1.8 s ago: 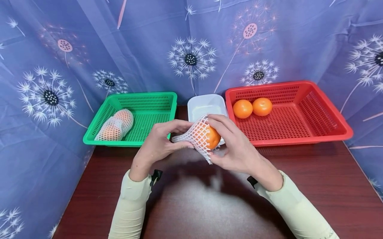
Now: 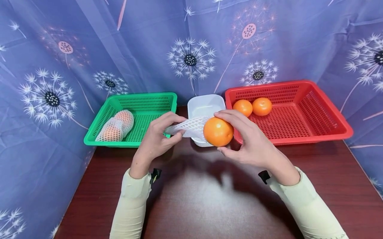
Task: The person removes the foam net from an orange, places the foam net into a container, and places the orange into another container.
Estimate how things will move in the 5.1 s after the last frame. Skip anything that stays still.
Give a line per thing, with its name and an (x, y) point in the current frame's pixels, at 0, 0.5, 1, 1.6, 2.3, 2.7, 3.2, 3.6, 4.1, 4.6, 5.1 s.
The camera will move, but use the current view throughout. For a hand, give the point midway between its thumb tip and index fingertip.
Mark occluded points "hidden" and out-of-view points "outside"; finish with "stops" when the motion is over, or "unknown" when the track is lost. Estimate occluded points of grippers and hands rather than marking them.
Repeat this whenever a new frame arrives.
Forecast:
orange: (218, 131) (233, 126) (249, 118) (263, 107) (261, 108) (254, 117) (249, 123) (247, 125) stops
white foam net: (190, 127) (192, 119) (195, 107) (197, 100) (204, 102) (206, 102) (211, 104) (211, 106) (210, 109) stops
left hand: (188, 127) (185, 120) (187, 112) (195, 98) (202, 99) (202, 98) (206, 103) (207, 105) (207, 109) (204, 108) (204, 113)
right hand: (219, 133) (234, 127) (250, 119) (264, 109) (260, 110) (256, 118) (250, 124) (249, 124) (247, 125) stops

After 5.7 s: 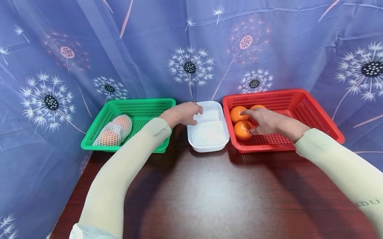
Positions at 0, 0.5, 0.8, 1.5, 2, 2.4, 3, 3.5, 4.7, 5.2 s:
left hand: (201, 119) (199, 117) (194, 114) (187, 112) (179, 110) (174, 112) (164, 114) (155, 114) (129, 120) (120, 121)
right hand: (246, 124) (245, 120) (241, 120) (221, 125) (204, 130) (191, 133) (177, 136) (164, 144) (162, 148) (163, 148)

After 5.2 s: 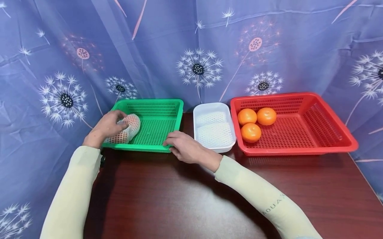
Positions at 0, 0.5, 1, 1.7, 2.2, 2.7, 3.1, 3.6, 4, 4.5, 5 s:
orange: (119, 136) (121, 135) (121, 134) (122, 133) (123, 131) (125, 126) (134, 122) (143, 123) (148, 124) (156, 123) (162, 121)
white foam net: (120, 136) (123, 133) (123, 132) (125, 132) (125, 130) (129, 125) (138, 123) (148, 123) (153, 123) (162, 121) (168, 119)
left hand: (129, 120) (126, 125) (124, 131) (123, 138) (123, 134) (127, 123) (137, 121) (147, 121) (152, 122) (159, 121) (165, 120)

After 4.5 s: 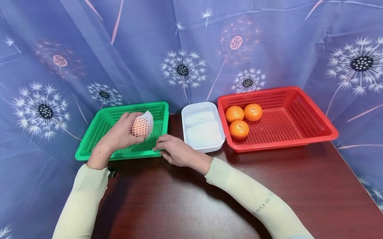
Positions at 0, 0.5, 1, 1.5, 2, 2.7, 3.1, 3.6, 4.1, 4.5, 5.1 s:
orange: (140, 127) (146, 125) (148, 126) (154, 129) (160, 133) (174, 143) (181, 144) (188, 143) (191, 143) (194, 141) (196, 139)
white foam net: (143, 125) (149, 124) (151, 125) (157, 128) (163, 132) (176, 142) (181, 144) (185, 143) (188, 144) (190, 141) (192, 140)
left hand: (146, 125) (152, 123) (155, 124) (160, 127) (167, 132) (179, 142) (182, 144) (187, 142) (190, 141) (191, 141) (187, 139)
right hand: (160, 151) (159, 152) (159, 150) (170, 144) (181, 136) (192, 133) (192, 141) (193, 143) (194, 144) (198, 145) (200, 144)

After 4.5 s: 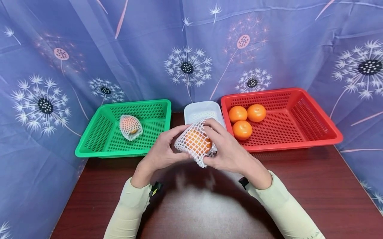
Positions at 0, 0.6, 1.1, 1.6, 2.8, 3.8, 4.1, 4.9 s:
orange: (198, 141) (201, 140) (201, 140) (205, 138) (212, 135) (225, 132) (231, 132) (255, 127)
white foam net: (194, 141) (196, 140) (195, 141) (194, 140) (191, 138) (184, 137) (182, 135) (184, 117)
left hand: (196, 141) (191, 139) (187, 139) (184, 138) (180, 136) (176, 132) (174, 131) (174, 120)
right hand: (203, 146) (205, 145) (204, 145) (206, 139) (212, 137) (224, 134) (230, 133) (254, 128)

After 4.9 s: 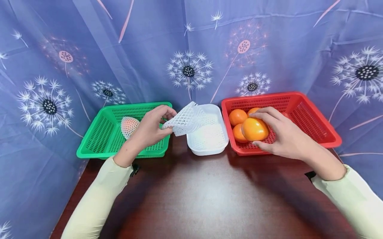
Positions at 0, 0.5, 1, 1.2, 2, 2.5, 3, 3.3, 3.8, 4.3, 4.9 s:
orange: (255, 129) (260, 125) (262, 125) (263, 125) (262, 129) (261, 131) stops
white foam net: (186, 119) (191, 110) (194, 103) (195, 102) (201, 103) (203, 106) (205, 112) (206, 115) (208, 115) stops
left hand: (175, 122) (181, 112) (185, 103) (188, 100) (195, 101) (198, 104) (201, 110) (204, 113) (205, 113) (205, 121) (209, 115)
right hand: (254, 131) (258, 126) (261, 126) (262, 127) (261, 130) (260, 132) stops

